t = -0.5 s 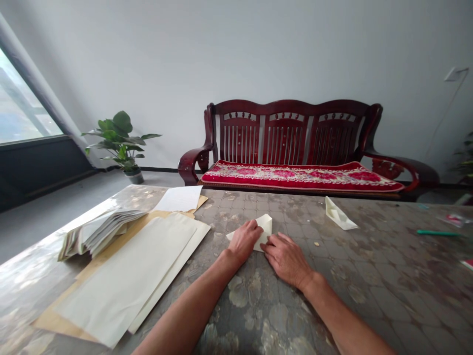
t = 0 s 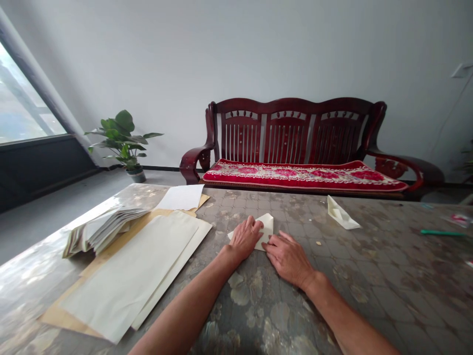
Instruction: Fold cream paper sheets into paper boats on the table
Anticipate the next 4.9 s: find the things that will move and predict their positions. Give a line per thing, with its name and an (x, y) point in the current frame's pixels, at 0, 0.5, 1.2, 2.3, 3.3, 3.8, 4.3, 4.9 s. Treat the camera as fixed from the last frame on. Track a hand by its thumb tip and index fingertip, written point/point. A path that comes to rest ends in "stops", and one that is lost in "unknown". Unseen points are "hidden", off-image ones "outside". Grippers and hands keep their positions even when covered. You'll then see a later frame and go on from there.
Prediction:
cream paper sheet being folded: (264, 230) (260, 233) (255, 233) (270, 239) (272, 241) (269, 240) (269, 244) (271, 247)
left hand: (259, 233)/(261, 228) (246, 231)/(253, 224) (266, 272)/(269, 247) (263, 257)/(263, 257) (259, 252)/(260, 245) (265, 263)/(264, 255) (276, 269)/(280, 260) (260, 249)/(264, 249)
right hand: (269, 252)/(262, 250) (267, 251)/(262, 249) (271, 236)/(265, 226) (281, 246)/(284, 237) (280, 248)/(280, 228) (281, 242)/(273, 225) (280, 238)/(278, 228) (284, 241)/(282, 237)

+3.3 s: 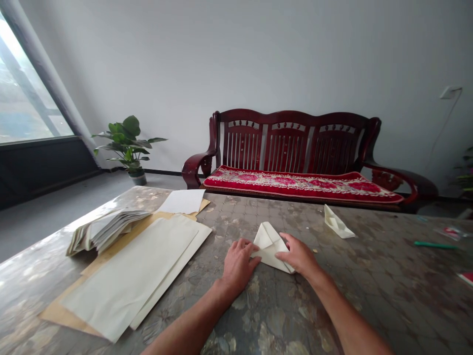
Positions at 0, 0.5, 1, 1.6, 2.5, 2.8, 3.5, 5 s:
left hand: (257, 258)/(258, 251) (263, 269)/(261, 260) (274, 274)/(278, 265) (258, 255)/(262, 255) (259, 252)/(258, 256) (251, 248)/(255, 232) (253, 245)/(254, 246) (265, 266)/(271, 252)
right hand: (278, 254)/(278, 234) (279, 249)/(272, 232) (278, 244)/(276, 234) (282, 248)/(280, 244) (283, 246)/(283, 247) (284, 246)/(283, 249) (290, 248)/(286, 252) (295, 251)/(284, 254)

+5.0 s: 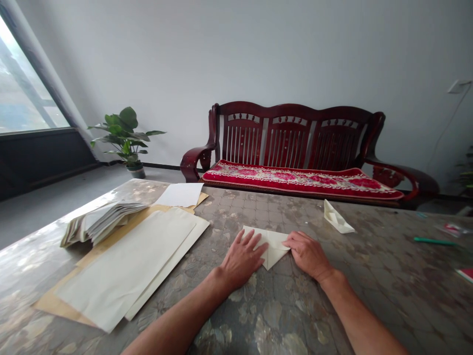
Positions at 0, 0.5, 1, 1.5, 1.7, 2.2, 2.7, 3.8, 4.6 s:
cream paper sheet being folded: (270, 247) (271, 244) (268, 241) (270, 243) (269, 245) (269, 246) (268, 245) (267, 239) (267, 235)
left hand: (263, 260)/(269, 246) (269, 268)/(275, 249) (272, 270)/(276, 248) (267, 273)/(271, 247) (261, 266)/(264, 245) (253, 244)/(253, 238) (253, 241)/(252, 235) (256, 249)/(257, 247) (248, 242)/(245, 246)
right hand: (294, 245)/(282, 248) (295, 244)/(283, 244) (275, 245)/(265, 229) (271, 258)/(271, 238) (279, 254)/(278, 239) (286, 245)/(283, 234) (287, 244)/(289, 241) (290, 246)/(279, 247) (292, 240)/(296, 247)

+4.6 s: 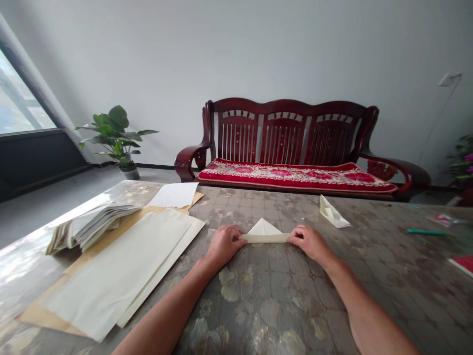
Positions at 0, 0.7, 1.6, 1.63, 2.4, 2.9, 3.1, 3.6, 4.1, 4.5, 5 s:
left hand: (244, 241)/(241, 245) (244, 237)/(239, 243) (243, 237)/(239, 240) (243, 237)/(239, 240) (239, 237)/(247, 223) (247, 242)/(256, 243) (248, 243)/(254, 244) (253, 250)/(254, 248) (260, 257)/(256, 244) (255, 250)/(253, 240) (255, 249)/(253, 236)
right hand: (288, 237)/(292, 243) (288, 236)/(294, 242) (288, 236)/(294, 241) (288, 236)/(294, 242) (290, 236)/(291, 233) (287, 238)/(284, 241) (288, 238)/(283, 240) (289, 236)/(282, 239) (289, 237)/(283, 239) (280, 236)/(284, 241) (269, 234)/(282, 231)

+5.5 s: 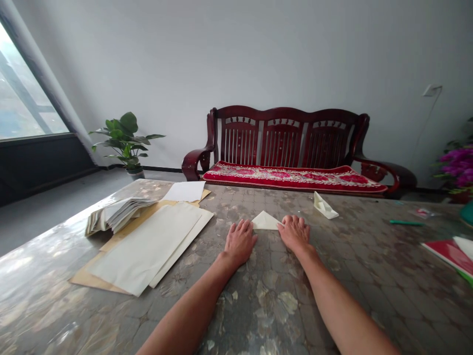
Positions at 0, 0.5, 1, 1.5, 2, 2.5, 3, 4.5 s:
left hand: (255, 235)/(255, 225) (287, 248)/(282, 228) (267, 244)/(263, 229) (248, 237)/(248, 228) (259, 227)/(255, 216) (255, 226)/(253, 224) (249, 221)/(254, 223) (260, 234)/(267, 235)
right hand: (279, 224)/(284, 224) (284, 224)/(287, 225) (283, 225)/(287, 225) (289, 225)/(289, 225) (289, 225)/(289, 220) (288, 229)/(287, 222) (287, 232)/(283, 218) (290, 233)/(282, 227)

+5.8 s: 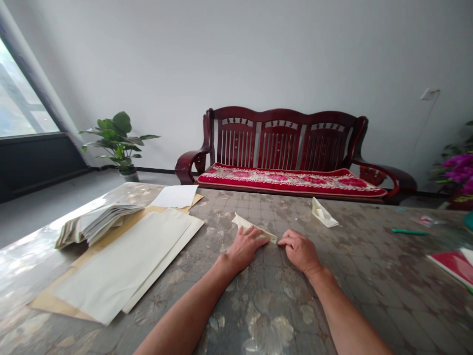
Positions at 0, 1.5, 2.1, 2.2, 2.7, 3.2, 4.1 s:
left hand: (257, 245)/(271, 243) (250, 245)/(270, 244) (252, 243)/(270, 244) (253, 243)/(270, 244) (270, 241)/(270, 241) (267, 237)/(267, 241) (264, 242)/(274, 244)
right hand: (290, 245)/(277, 246) (277, 242)/(274, 245) (274, 242)/(273, 245) (274, 241)/(273, 245) (274, 238)/(274, 241) (278, 240)/(275, 228) (276, 236)/(274, 228)

